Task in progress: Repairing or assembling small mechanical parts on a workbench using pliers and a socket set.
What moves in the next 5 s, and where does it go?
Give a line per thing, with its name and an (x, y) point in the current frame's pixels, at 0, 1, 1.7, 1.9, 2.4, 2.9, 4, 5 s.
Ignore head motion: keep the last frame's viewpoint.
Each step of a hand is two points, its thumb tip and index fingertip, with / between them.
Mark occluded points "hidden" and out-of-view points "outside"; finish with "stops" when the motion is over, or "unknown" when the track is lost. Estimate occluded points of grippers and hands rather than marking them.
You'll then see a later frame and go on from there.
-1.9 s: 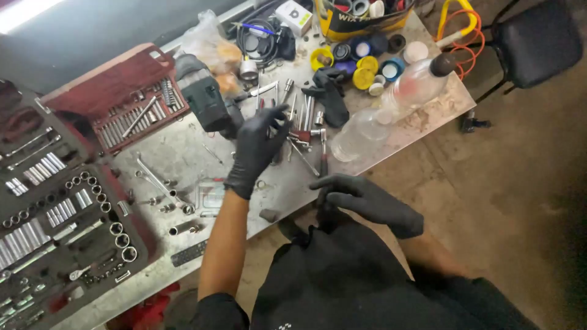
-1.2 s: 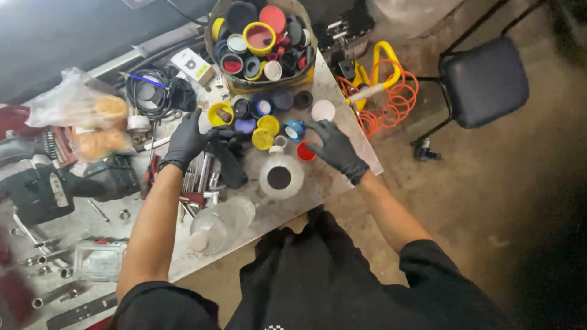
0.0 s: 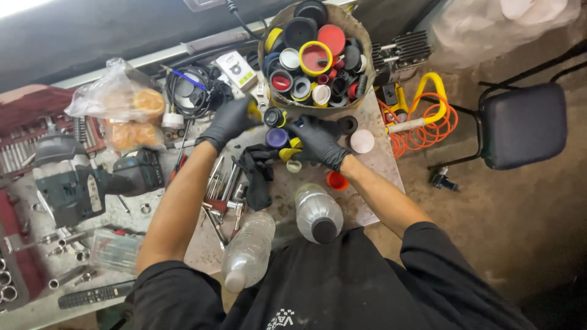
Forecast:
orange plastic cap: (338, 180) (338, 180) (338, 180) (338, 180) (338, 180) (338, 180) (333, 167) (366, 65)
large yellow cap with brown piece: (252, 109) (295, 74) stops
blue cap with white centre: hidden (330, 156) (323, 147) (323, 147) (323, 149) (336, 102) (330, 73) (330, 73)
shallow yellow cap: (295, 143) (337, 97) stops
shallow yellow cap: (289, 154) (353, 91) stops
small yellow cap: hidden hidden (279, 118) (283, 91) (330, 74) hidden hidden hidden
small translucent cap: (312, 157) (312, 157) (312, 157) (312, 157) (312, 157) (312, 157) hidden (294, 92)
left hand: (261, 123)/(256, 106) (287, 146)/(291, 114) (275, 130)/(275, 112) (279, 107)/(283, 80) (322, 87)/(326, 59) (288, 159)/(291, 142) (297, 168)/(318, 150) (296, 99)/(299, 83)
right hand: (294, 160)/(286, 125) (328, 141)/(329, 123) (315, 152)/(316, 134) (318, 155)/(317, 135) (322, 157)/(318, 129) (332, 98)/(338, 78) (329, 178)/(328, 152) (354, 75)/(384, 43)

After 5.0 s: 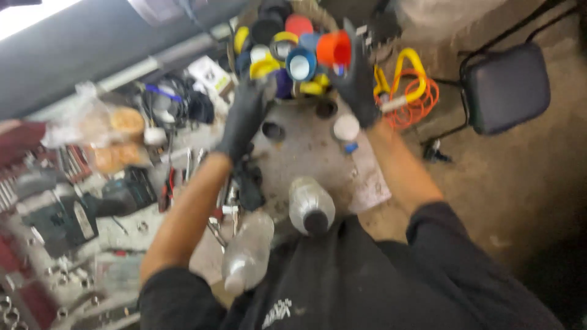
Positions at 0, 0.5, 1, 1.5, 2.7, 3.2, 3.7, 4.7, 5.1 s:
clear bottle with black cap: (311, 206) (311, 206) (311, 206) (311, 206) (311, 206) (325, 139) (343, 93) stops
clear bottle with white cap: (247, 252) (247, 252) (247, 252) (247, 252) (247, 252) (247, 252) (247, 252) (256, 273) (256, 246)
loose black gloves: (249, 183) (249, 183) (249, 183) (249, 183) (249, 183) (249, 183) (249, 183) (264, 144) (267, 129)
orange plastic cap: (334, 49) (333, 36) stops
white round lid: (346, 127) (346, 125) (338, 124) (344, 107) (294, 16) stops
small translucent cap: (268, 87) (262, 49) (262, 49) (262, 49) hidden hidden hidden hidden hidden
small blue cap: (350, 147) (361, 137) (360, 131) (359, 125) (303, 66) stops
black ring-shaped cap: (326, 108) (326, 108) (326, 108) (326, 108) (326, 108) (340, 125) (348, 136) (346, 119) (346, 119)
left hand: (270, 94)/(271, 77) (276, 106)/(273, 86) (299, 133)/(298, 125) (327, 117)/(332, 110) (257, 94)/(249, 64) (193, 223)/(193, 215) (179, 301)/(165, 268) (265, 298)/(243, 294) (249, 294)/(225, 282)
right hand: (323, 61)/(348, 24) (345, 138)/(361, 115) (328, 138)/(337, 109) (331, 124)/(355, 88) (327, 186)/(326, 160) (306, 155)/(321, 130) (331, 142)/(360, 117) (266, 134)/(242, 126) (263, 243)/(242, 213)

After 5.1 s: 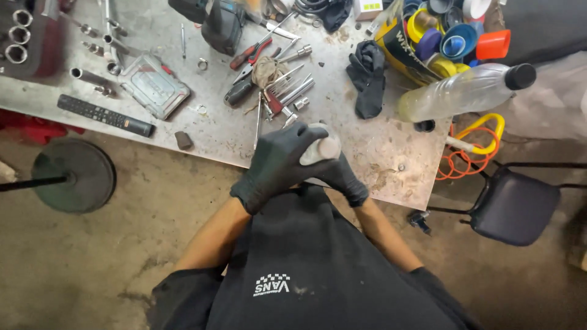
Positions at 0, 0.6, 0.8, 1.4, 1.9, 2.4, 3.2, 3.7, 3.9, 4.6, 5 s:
clear bottle with white cap: (320, 147) (342, 146) (410, 147) (435, 149) (437, 156) stops
chrome socket with extension: (298, 53) (298, 53) (298, 53) (303, 53) (243, 76) (145, 112) hidden hidden hidden hidden hidden
short chrome socket: (301, 104) (301, 104) (301, 104) (301, 104) (301, 104) (298, 109) (146, 34) hidden hidden hidden hidden
left hand: (337, 161)/(329, 133) (278, 123)/(275, 102) (274, 124)/(263, 109) (289, 49)/(291, 51) (292, 85)/(282, 83) (150, 112)/(139, 108) (127, 28)/(120, 22) (114, 23)/(109, 21) (112, 26)/(105, 16) (141, 42)/(133, 30) (142, 44)/(127, 18)
right hand: (332, 147)/(340, 108) (357, 161)/(384, 140) (370, 160)/(400, 146) (406, 154)/(437, 148) (350, 157)/(355, 146) (302, 115)/(300, 104) (140, 39)/(140, 26) (133, 41)/(129, 39) (136, 40)/(134, 37) (150, 42)/(139, 26) (234, 68)/(224, 49)

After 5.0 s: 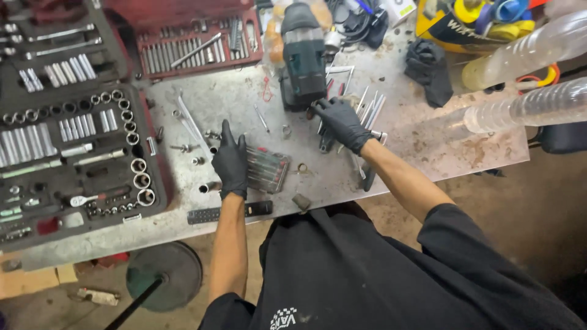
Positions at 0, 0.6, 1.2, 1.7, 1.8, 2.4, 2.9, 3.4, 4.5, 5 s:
thin red and black screwdriver: (322, 99) (330, 93) outside outside outside hidden hidden hidden hidden hidden
dirty beige rag: (345, 110) (345, 110) (345, 110) (345, 110) (345, 110) (345, 110) (345, 110) (340, 111) (404, 86) (385, 118)
left hand: (243, 138)/(226, 123) (280, 133)/(276, 120) (343, 123)/(343, 94) (339, 123)/(338, 92) (342, 114)/(337, 76) (308, 169)/(300, 154) (288, 132)/(284, 127) (353, 154)/(344, 133) (329, 122)/(321, 117) (340, 118)/(329, 119)
right hand: (324, 119)/(313, 108) (323, 126)/(320, 122) outside outside outside (352, 153)/(345, 142) (330, 162)/(325, 151) (356, 99)/(352, 102) (435, 73)/(442, 64) (396, 126)/(405, 99)

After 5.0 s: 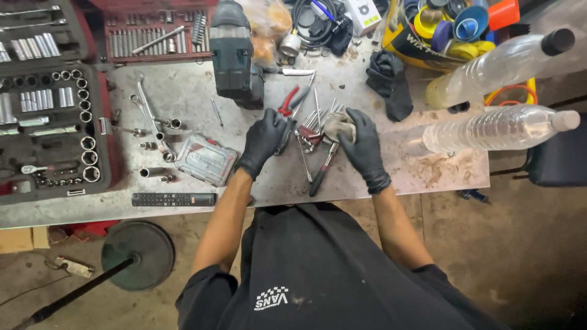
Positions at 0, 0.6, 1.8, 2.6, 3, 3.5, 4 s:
red-handled needle-nose pliers: (289, 105) (288, 153) (248, 170) (218, 136) (223, 138) stops
clear plastic case with red latches: (206, 159) (206, 159) (206, 159) (206, 159) (209, 164) (265, 180) (271, 173)
left hand: (284, 120)/(276, 120) (259, 142)/(248, 114) (232, 176)/(230, 165) (204, 182)/(187, 175) (199, 185)/(189, 183) (253, 201)/(234, 179) (234, 176)/(222, 155)
right hand: (339, 134)/(347, 108) (279, 170)/(279, 161) (248, 163)/(245, 154) (219, 157)/(213, 145) (212, 162)/(222, 151) (271, 173)/(275, 161) (273, 141)/(271, 132)

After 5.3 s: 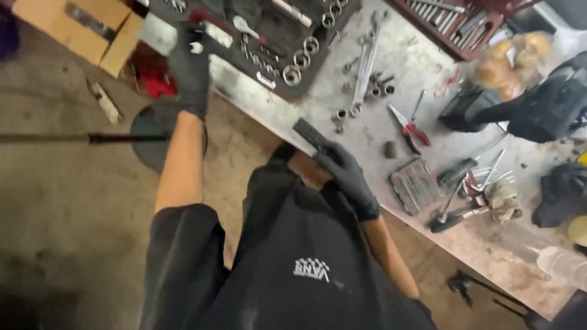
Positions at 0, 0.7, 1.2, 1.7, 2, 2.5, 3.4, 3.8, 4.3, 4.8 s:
chrome socket wrench bar: (452, 198) (452, 198) (452, 198) (452, 198) (452, 198) (452, 198) (452, 198) (448, 194) (483, 198) (443, 185)
left hand: (203, 42)/(199, 26) (176, 10)/(170, 13) (258, 35)/(271, 21) (384, 154)/(399, 153) (396, 154)/(405, 151) (508, 226)/(544, 197) (470, 194)/(489, 190) (475, 179)/(475, 181) (474, 180)/(486, 177) (460, 194)/(449, 185)
right hand: (319, 156)/(316, 147) (380, 164)/(379, 157) (387, 170)/(385, 164) (430, 223)/(429, 218) (477, 223)/(475, 215) (572, 214)/(576, 209) (493, 194)/(501, 187) (442, 209)/(451, 212) (492, 216)/(498, 216) (462, 179)/(453, 170)

